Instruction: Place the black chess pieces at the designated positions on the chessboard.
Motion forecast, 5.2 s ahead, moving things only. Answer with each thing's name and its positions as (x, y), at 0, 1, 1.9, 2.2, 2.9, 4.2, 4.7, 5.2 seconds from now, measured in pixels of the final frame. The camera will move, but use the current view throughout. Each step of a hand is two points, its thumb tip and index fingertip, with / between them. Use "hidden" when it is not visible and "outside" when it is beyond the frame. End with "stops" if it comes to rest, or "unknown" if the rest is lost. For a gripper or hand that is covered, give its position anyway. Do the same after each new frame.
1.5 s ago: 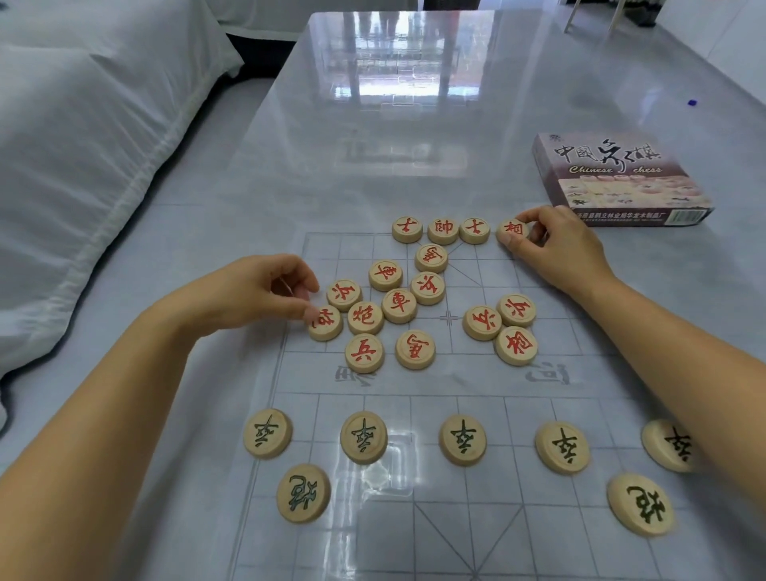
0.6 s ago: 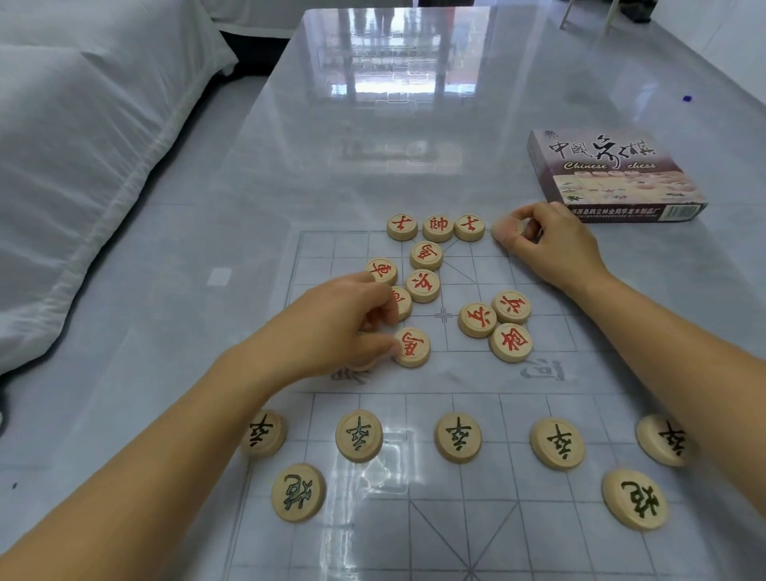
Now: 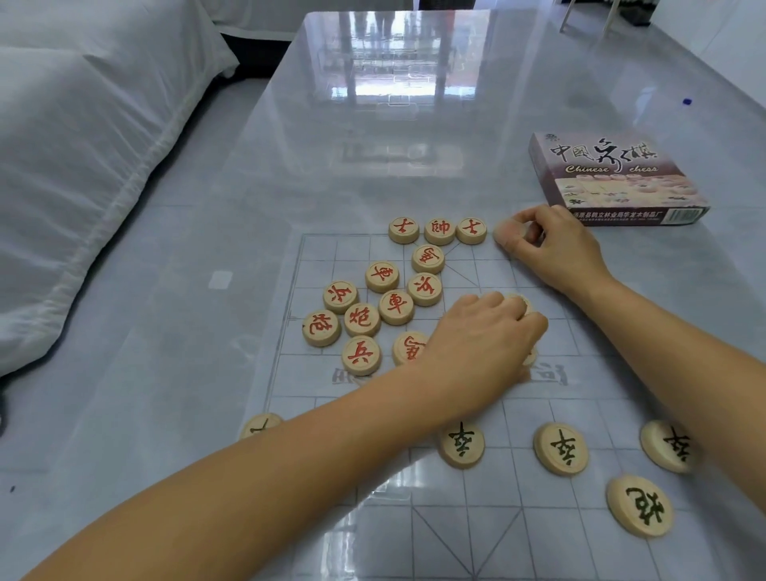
red elephant (相) chess piece: (525, 351) (370, 231) stops
red horse (馬) chess piece: (427, 259) (427, 259) (427, 259) (427, 259) (427, 259) (544, 234) (542, 230) (541, 228)
left hand: (542, 362)/(540, 319) (374, 239)/(371, 211) (364, 273)/(371, 259) (358, 267)/(371, 260) (359, 268)/(379, 260) (326, 258)/(349, 256) (321, 256)/(344, 253) (316, 315)/(325, 281)
right hand: (498, 228)/(513, 219) (499, 229)/(513, 217) (530, 219)/(525, 218) (499, 249)/(501, 243) (453, 273)/(444, 247) (527, 239)/(548, 218) (528, 238)/(547, 217) (531, 229)/(546, 215)

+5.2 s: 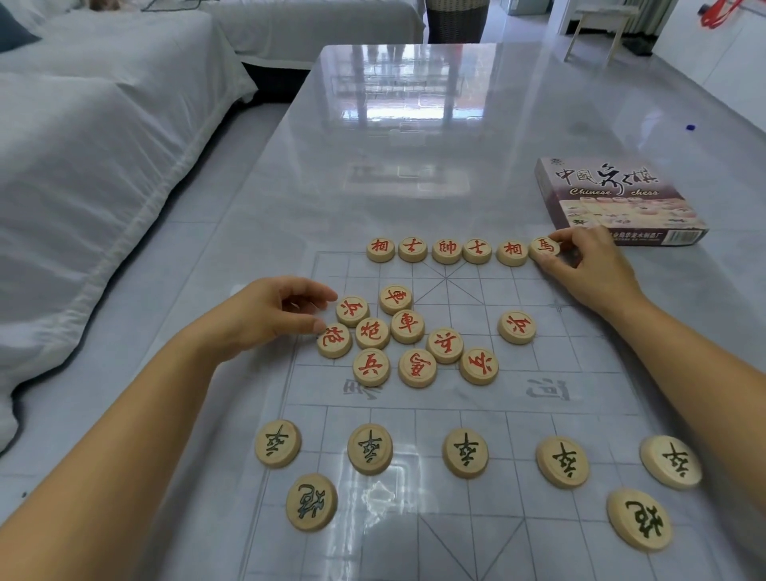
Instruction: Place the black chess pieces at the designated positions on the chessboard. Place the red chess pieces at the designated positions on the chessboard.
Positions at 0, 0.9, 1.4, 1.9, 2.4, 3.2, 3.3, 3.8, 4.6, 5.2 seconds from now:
red horse (馬) chess piece: (418, 367) (419, 366) (335, 263) (346, 251) stops
red chariot (車) chess piece: (407, 325) (407, 325) (407, 325) (407, 325) (407, 325) (407, 325) (407, 325) (407, 325) (416, 321) (574, 251)
left hand: (329, 327)/(339, 296) (449, 387)/(425, 334) (336, 278)/(342, 235) (351, 259)/(342, 238) (353, 254)/(341, 237) (351, 257)/(331, 228) (350, 255)/(326, 224) (291, 285)/(309, 283) stops
right hand: (535, 250)/(549, 237) (533, 253)/(548, 238) (533, 253)/(548, 238) (532, 254)/(547, 238) (533, 253)/(547, 238) (533, 253)/(549, 235) (538, 250)/(553, 234) (543, 253)/(546, 246) (406, 322)/(422, 304) (563, 252)/(586, 247)

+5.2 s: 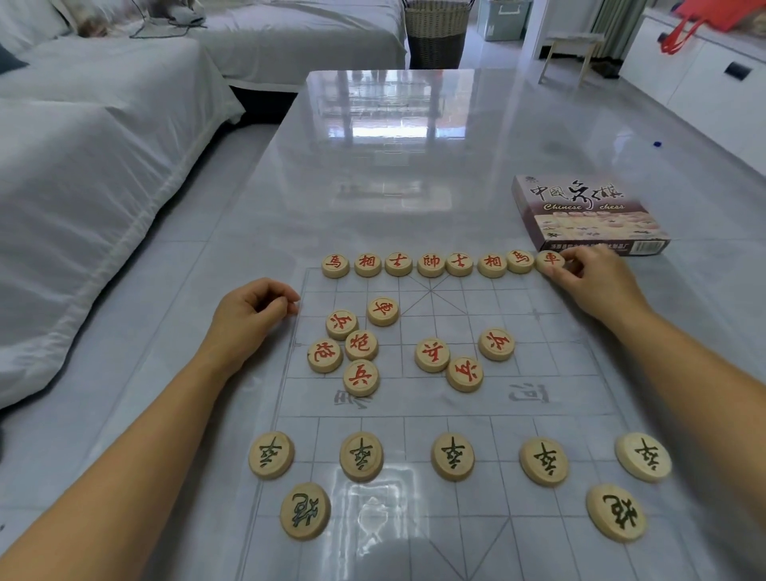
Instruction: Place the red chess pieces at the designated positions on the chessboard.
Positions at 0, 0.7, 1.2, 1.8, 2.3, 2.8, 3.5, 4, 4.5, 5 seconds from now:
red chariot (車) chess piece: (383, 310) (383, 310) (383, 310) (383, 310) (383, 310) (383, 310) (383, 310) (301, 271) stops
left hand: (282, 300)/(300, 298) (295, 306)/(304, 297) (282, 317)/(295, 311) (280, 314)/(293, 314) (280, 314)/(291, 313) (332, 371)/(331, 333) (332, 321)/(331, 301) (319, 269)/(297, 258) (312, 269)/(294, 255) (314, 271)/(285, 252)
right hand: (541, 263)/(562, 258) (552, 270)/(565, 255) (515, 265)/(517, 231) (511, 267)/(522, 247) (543, 257)/(569, 248) (564, 269)/(568, 268) (568, 275)/(569, 270) stops

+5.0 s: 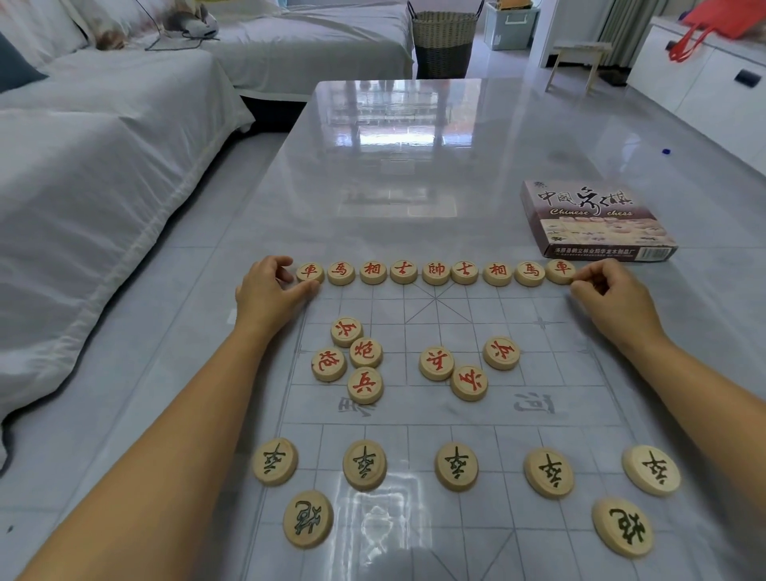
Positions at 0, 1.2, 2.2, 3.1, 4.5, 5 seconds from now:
red cannon (炮) chess piece: (365, 352) (363, 352) (547, 321) stops
red cannon (炮) chess piece: (328, 363) (329, 362) (371, 348) (333, 319) stops
red soldier (兵) chess piece: (346, 331) (346, 331) (346, 331) (346, 331) (378, 376) (297, 346)
left hand: (318, 279)/(291, 260) (342, 380)/(331, 346) (382, 364)/(376, 334) (350, 328)/(324, 306) (387, 392)/(384, 346) (321, 355)/(295, 322)
right hand: (574, 284)/(572, 278) (352, 352)/(367, 322) (538, 324)/(541, 299) (538, 327)/(541, 299) (540, 319)/(550, 294) (543, 320)/(549, 294)

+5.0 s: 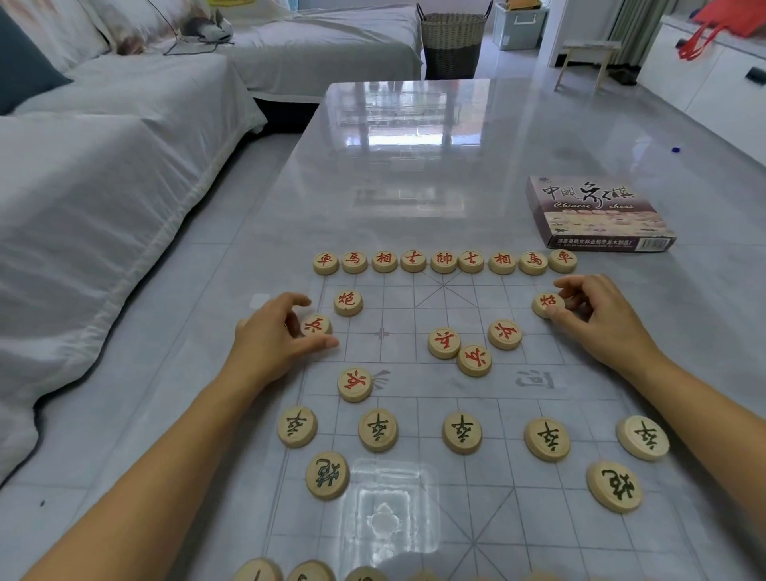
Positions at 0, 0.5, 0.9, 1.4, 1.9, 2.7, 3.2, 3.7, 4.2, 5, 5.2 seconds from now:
red soldier (兵) chess piece: (444, 343) (443, 343) (403, 332) (384, 330) stops
red soldier (兵) chess piece: (474, 359) (474, 359) (474, 359) (474, 359) (474, 359) (474, 359) (474, 359) (474, 359) (474, 359) (521, 334) (536, 313)
red soldier (兵) chess piece: (505, 334) (505, 334) (505, 334) (505, 334) (505, 334) (504, 336) (451, 329) stops
left hand: (337, 335)/(313, 305) (323, 341)/(311, 315) stops
right hand: (545, 304)/(551, 281) (433, 339)/(433, 296) (392, 340)/(376, 310) (373, 344)/(375, 295) (372, 342)/(381, 308) (477, 318)/(478, 302) (426, 331)/(452, 309) (440, 335)/(447, 304) (512, 306)/(511, 271) (509, 335)/(528, 306) (524, 313)/(532, 287)

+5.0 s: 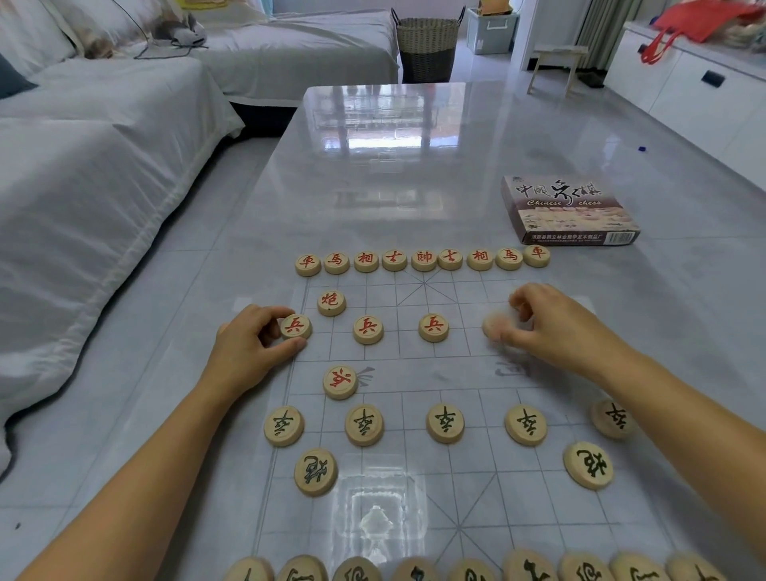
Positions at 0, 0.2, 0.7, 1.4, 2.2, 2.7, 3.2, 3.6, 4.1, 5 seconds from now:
red soldier (兵) chess piece: (340, 381) (340, 381) (340, 381) (340, 381) (565, 324) stops
red soldier (兵) chess piece: (499, 326) (513, 306) (500, 324) stops
right hand: (488, 328)/(505, 299) (501, 306)/(508, 281) (495, 334)/(488, 301) (341, 370)/(343, 335) (545, 324)/(561, 302) (548, 328)/(564, 308) stops

